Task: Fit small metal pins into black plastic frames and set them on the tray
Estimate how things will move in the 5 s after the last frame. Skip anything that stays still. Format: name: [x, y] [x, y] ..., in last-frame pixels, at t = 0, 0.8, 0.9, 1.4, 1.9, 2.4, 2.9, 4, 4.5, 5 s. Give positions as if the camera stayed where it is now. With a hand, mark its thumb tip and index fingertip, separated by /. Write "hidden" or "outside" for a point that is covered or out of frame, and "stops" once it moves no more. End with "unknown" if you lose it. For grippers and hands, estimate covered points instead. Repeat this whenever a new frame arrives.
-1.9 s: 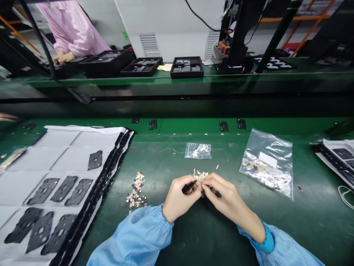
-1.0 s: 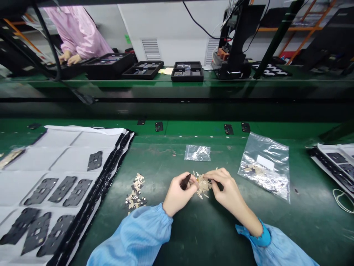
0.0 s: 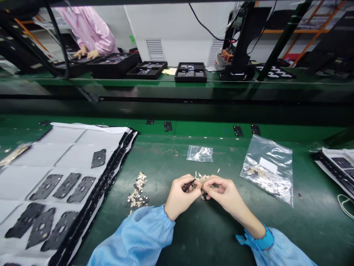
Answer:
black plastic frame: [189, 185] [192, 185] [191, 187] [196, 195] [189, 183] [189, 182] [188, 170] [191, 172] [191, 172] [192, 174]
small metal part with peel-off backing: [202, 185] [209, 179] [208, 179] [206, 182] [206, 180] [209, 179] [197, 181] [198, 179] [198, 180] hidden
left hand: [199, 187]/[201, 191] [198, 184]/[199, 180] [199, 184]/[202, 180] [204, 189]/[210, 183] [201, 182]/[206, 180] [196, 179]/[199, 178] [190, 170]/[189, 164] [194, 173]/[192, 167] stops
right hand: [204, 188]/[203, 191] [210, 178]/[211, 180] [209, 178]/[210, 181] [207, 183]/[206, 185] [210, 180]/[207, 179] [212, 178]/[211, 182] [209, 183]/[201, 185] [210, 180]/[201, 180] stops

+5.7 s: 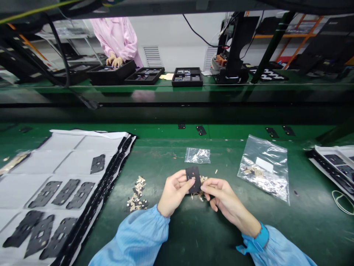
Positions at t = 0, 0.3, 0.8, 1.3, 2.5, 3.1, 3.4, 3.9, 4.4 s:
black plastic frame: [194, 180] [196, 180] [196, 181] [200, 190] [152, 136] stops
black plastic frame: [181, 126] [181, 126] [181, 126] [181, 126] hidden [192, 127] [188, 154] [138, 214] [118, 201]
left hand: [196, 179]/[196, 173] [196, 181]/[198, 173] [195, 180]/[194, 177] [197, 186]/[199, 186] [174, 170]/[175, 159] [172, 167]/[176, 164] [164, 157]/[178, 161] [170, 186]/[178, 181] [135, 185]/[136, 183]
right hand: [203, 187]/[202, 189] [203, 189]/[203, 188] [204, 185]/[202, 182] [207, 188]/[200, 190] [189, 129]/[192, 125] [196, 123]/[199, 122] [189, 145]/[188, 147] [203, 188]/[192, 184] [209, 190]/[206, 186]

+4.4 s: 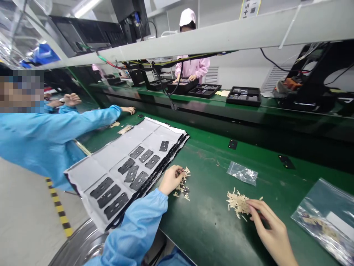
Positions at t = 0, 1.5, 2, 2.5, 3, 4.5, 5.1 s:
black plastic frame: [181, 176] [177, 169] [176, 168] [175, 173] [178, 175] [212, 182] [258, 193]
small metal part with peel-off backing: hidden hidden hidden [186, 176] [198, 180] [242, 199] [249, 199]
left hand: [185, 172]/[185, 171] [185, 169]/[184, 170] [186, 169]/[184, 174] [186, 174]/[184, 179] [183, 176]/[180, 177] [207, 183]/[203, 185] [245, 200]/[242, 205]

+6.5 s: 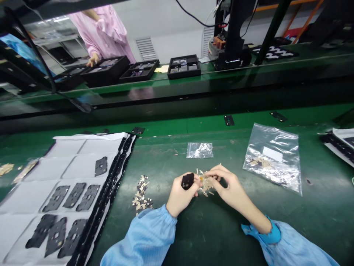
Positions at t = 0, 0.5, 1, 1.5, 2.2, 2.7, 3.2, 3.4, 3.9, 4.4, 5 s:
black plastic frame: [188, 181] [188, 185] [188, 187] [190, 184] [190, 185] [191, 192] [185, 181] [188, 183] [189, 184] [186, 170] [188, 171]
small metal part with peel-off backing: [202, 178] [202, 179] [201, 182] [211, 170] [208, 174] [204, 180] [204, 176] [204, 181] [205, 179] [196, 179] [197, 177]
left hand: [200, 181]/[201, 182] [201, 182]/[203, 183] [199, 184]/[202, 188] [196, 180]/[198, 185] [198, 180]/[198, 176] [201, 186]/[206, 182] [199, 179]/[201, 180] [201, 181]/[204, 184] [198, 182]/[200, 180] [189, 170]/[185, 164] [191, 172]/[188, 166]
right hand: [211, 180]/[204, 178] [205, 180]/[204, 183] [205, 185]/[202, 189] [214, 171]/[213, 172] [210, 174]/[211, 175] [207, 180]/[205, 183] [208, 177]/[207, 178] [207, 180]/[205, 182] [207, 180]/[207, 182] [209, 179]/[201, 182] [209, 178]/[201, 180]

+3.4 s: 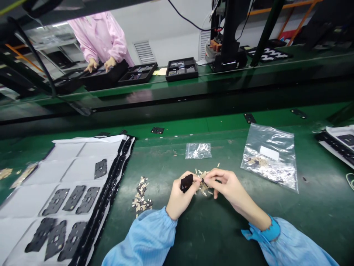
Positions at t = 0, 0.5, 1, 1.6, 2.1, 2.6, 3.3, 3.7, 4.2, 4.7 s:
black plastic frame: [186, 183] [186, 184] [184, 171] [185, 172] [185, 172] [186, 174] [189, 178] [190, 178] [192, 179] [197, 184]
small metal part with peel-off backing: [202, 180] [203, 178] [195, 179] [195, 177] [195, 177] hidden hidden hidden hidden hidden
left hand: [200, 181]/[202, 184] [196, 181]/[199, 179] [187, 170]/[184, 164] [190, 172]/[186, 167] [190, 173]/[187, 166] [191, 172]/[188, 166] [194, 176]/[192, 168] [194, 175]/[192, 168] [193, 176]/[191, 173] [195, 181]/[197, 174]

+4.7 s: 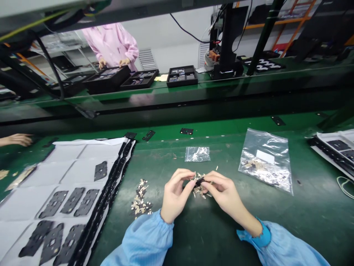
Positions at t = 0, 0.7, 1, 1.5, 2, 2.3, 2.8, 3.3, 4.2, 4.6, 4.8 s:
black plastic frame: [198, 182] [203, 185] [200, 186] [209, 139] [228, 121] stops
black plastic frame: [148, 135] [148, 135] [148, 135] [148, 135] [159, 131] [165, 129] [190, 167] [173, 136] stops
black plastic frame: [131, 135] [131, 135] [131, 135] [131, 135] [131, 135] [131, 135] [131, 135] [143, 131] [178, 168] [189, 203] [193, 195]
left hand: [194, 182]/[196, 176] [198, 187]/[203, 187] [198, 187]/[203, 186] [192, 171]/[193, 156] unknown
right hand: [202, 183]/[200, 185] [210, 188]/[199, 187] [209, 188]/[200, 187] [216, 142]/[212, 140] [225, 140]/[222, 137] [219, 147]/[215, 148] [199, 162]/[197, 156] [218, 168]/[215, 166] [214, 169]/[208, 167] [207, 177]/[205, 175] [208, 176]/[205, 174]

